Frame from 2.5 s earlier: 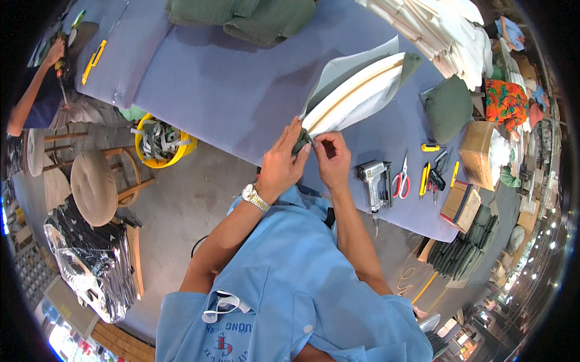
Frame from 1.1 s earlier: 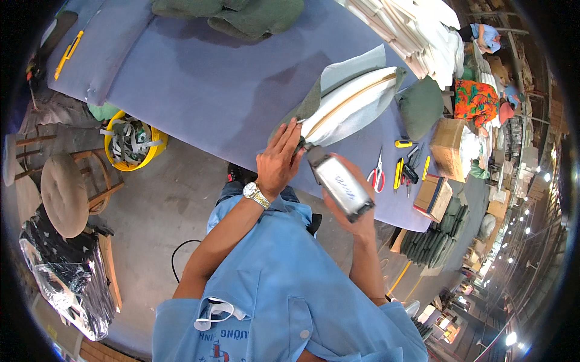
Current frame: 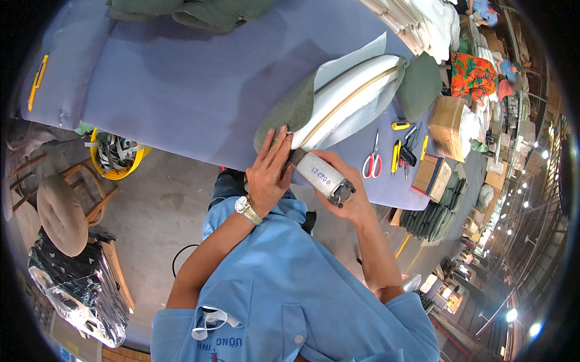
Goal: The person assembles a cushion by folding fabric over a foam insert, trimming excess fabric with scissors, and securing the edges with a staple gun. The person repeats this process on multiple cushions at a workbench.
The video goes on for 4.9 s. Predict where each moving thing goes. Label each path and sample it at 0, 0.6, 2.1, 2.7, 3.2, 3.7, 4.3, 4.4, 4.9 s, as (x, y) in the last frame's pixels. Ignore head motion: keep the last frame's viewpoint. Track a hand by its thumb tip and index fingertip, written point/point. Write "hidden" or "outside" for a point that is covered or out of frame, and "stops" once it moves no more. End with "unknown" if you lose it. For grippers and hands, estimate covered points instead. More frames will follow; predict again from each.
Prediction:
green fabric-covered foam cushion: (337, 100) (335, 94) (336, 102) (345, 102) (372, 103) (350, 82) (347, 153) (362, 158) (359, 158)
silver pneumatic staple gun: (322, 176) (321, 170) (339, 187) (338, 149) (355, 168) stops
left hand: (286, 162)/(291, 133) (284, 153)/(277, 121) (289, 152)/(272, 122) (266, 145)/(270, 114) (357, 102)/(371, 36) (327, 78)/(298, 107) (353, 119)/(343, 113) (368, 119)/(369, 105) (372, 117)/(372, 108)
right hand: (314, 192)/(313, 152) (310, 183)/(314, 151) (327, 194)/(329, 165) (343, 160)/(345, 146) (379, 125)/(376, 97) (375, 125)/(355, 113) (377, 153)/(380, 149) (383, 154)/(391, 150) (396, 153)/(400, 147)

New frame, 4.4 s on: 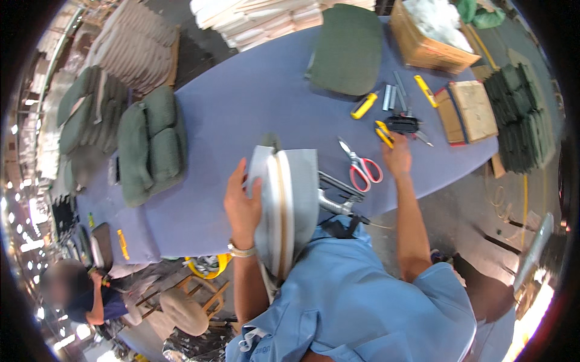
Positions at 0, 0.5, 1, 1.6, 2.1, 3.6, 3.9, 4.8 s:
large yellow utility knife: (384, 135) (384, 144) (316, 162) (290, 177) (290, 175) (289, 186) (291, 178) (287, 177)
left hand: (256, 179)/(249, 167) (273, 164)/(265, 159) (274, 155)/(267, 153) (268, 153)/(267, 155) (269, 152)/(268, 155) (260, 154)/(258, 156) (261, 154)/(254, 145) (259, 153)/(256, 153)
right hand: (381, 145)/(388, 133) (373, 142)/(378, 130) (312, 162)/(312, 147) (282, 176)/(290, 163) (284, 174)/(291, 160) (280, 182)/(288, 170) (279, 172)/(286, 163) (276, 173)/(283, 163)

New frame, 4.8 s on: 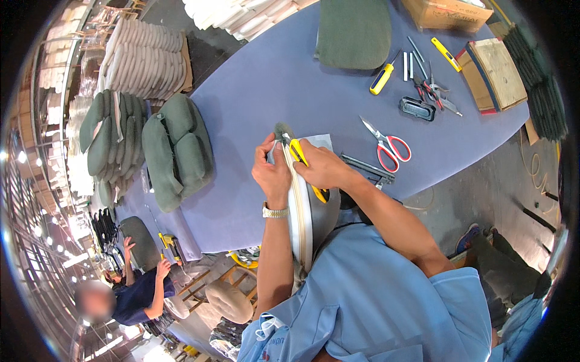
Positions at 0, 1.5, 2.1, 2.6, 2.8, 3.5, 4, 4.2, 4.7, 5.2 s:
green fabric-covered foam cushion: (306, 206) (312, 205) (309, 206) (306, 202) (308, 198) (325, 189) (325, 189) (325, 189) (329, 182) (284, 193)
large yellow utility knife: (307, 167) (309, 166) (308, 175) (333, 160) (364, 143) (376, 132) stops
small gray fabric scrap: hidden hidden hidden (270, 158) (274, 156) (262, 181) hidden hidden hidden hidden
left hand: (278, 145)/(275, 146) (283, 143)/(281, 142) (278, 142)/(277, 141) (275, 145)/(270, 139) (280, 148)/(274, 144) (264, 185)/(267, 184) (259, 254)/(262, 255) (257, 231)/(255, 229) (323, 168)/(272, 145) (261, 181)/(252, 180)
right hand: (297, 164)/(304, 152) (303, 163)/(312, 153) (298, 169)/(308, 160) (323, 157)/(331, 141) (354, 141)/(364, 126) (382, 126)/(381, 116) (363, 138)/(361, 133) (360, 153)/(353, 145) outside outside

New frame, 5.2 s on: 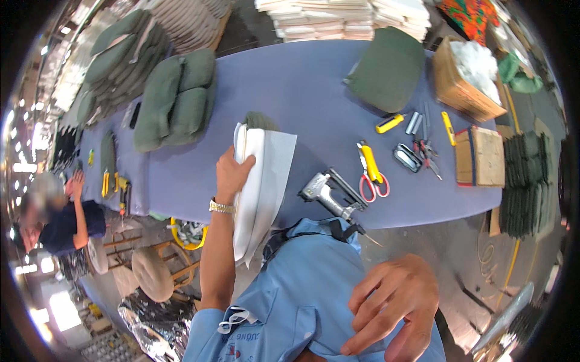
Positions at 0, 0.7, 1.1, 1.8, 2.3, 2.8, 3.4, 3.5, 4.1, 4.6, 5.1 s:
green fabric-covered foam cushion: (259, 183) (254, 204) (249, 201) (257, 200) (256, 195) (260, 187) (266, 194) (266, 194) (272, 199) (290, 223) (287, 214)
left hand: (253, 158)/(242, 155) (207, 227)/(214, 226) (239, 218)/(242, 211) (285, 198)/(292, 196) (281, 214)/(275, 196) (257, 207)/(249, 168) (282, 217)/(280, 190) (290, 213)/(284, 187) (219, 229)/(215, 230) (244, 268)/(238, 254) (257, 237)/(255, 220)
right hand: (396, 360)/outside (305, 188)/(302, 176) (293, 191)/(294, 164) (285, 184)/(296, 161) (300, 161)/(304, 172) (300, 171)/(304, 167) (312, 185)/(303, 174) (307, 185)/(300, 177) (317, 159)/(324, 162) (313, 192)/(316, 170) (319, 189)/(317, 182)

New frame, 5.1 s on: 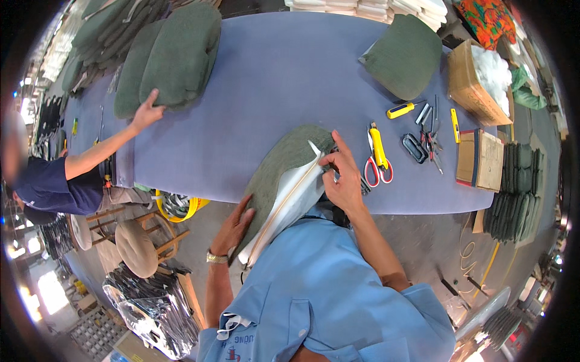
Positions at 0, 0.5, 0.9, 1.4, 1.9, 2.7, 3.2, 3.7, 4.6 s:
green fabric-covered foam cushion: (283, 190) (287, 177) (288, 179) (289, 168) (293, 166) (292, 166) (290, 167) (287, 175) (287, 174)
left hand: (253, 215)/(250, 197) (317, 192)/(308, 145) (314, 193)/(310, 146) (301, 189)/(311, 152) (296, 188)/(311, 154) (295, 187)/(316, 159) (297, 186)/(319, 161) (303, 169)/(312, 143) (319, 168)/(316, 133)
right hand: (327, 169)/(325, 162) (318, 157)/(326, 164) (323, 156)/(328, 165) (317, 164)/(323, 172) (315, 166)/(321, 171) (317, 166)/(321, 171) (320, 168)/(321, 174) (318, 163)/(320, 178) (324, 172)/(323, 176)

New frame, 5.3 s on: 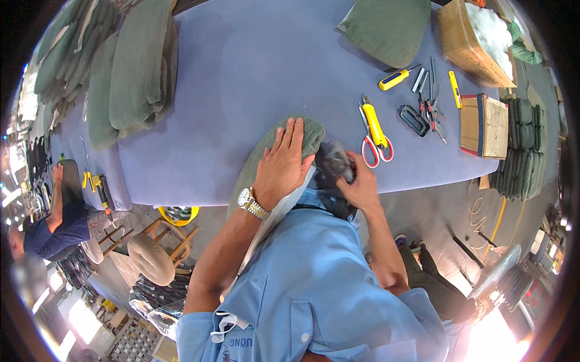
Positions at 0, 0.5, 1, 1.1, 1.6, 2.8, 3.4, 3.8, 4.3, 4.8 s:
green fabric-covered foam cushion: (274, 174) (274, 172) (275, 166) (274, 164) (274, 164) (281, 187) (276, 140) (266, 152) (254, 159) (241, 152)
silver pneumatic staple gun: (335, 169) (342, 178) (336, 179) (336, 175) (337, 167) (323, 192) stops
left hand: (311, 157)/(297, 120) (304, 163)/(297, 121) (306, 165)/(300, 122) (307, 166)/(300, 121) (307, 159)/(297, 117) (234, 234)/(244, 230) (233, 187)/(243, 180) (238, 186)/(250, 179) (253, 203)/(236, 193) (253, 205)/(228, 192)
right hand: (338, 179)/(347, 151) (334, 191)/(338, 158) (333, 192)/(335, 157) (332, 191)/(333, 155) (330, 182)/(328, 146) (324, 129)/(319, 116) (298, 165)/(298, 171) (276, 194)/(296, 207) (251, 198)/(278, 198) (245, 193)/(264, 195)

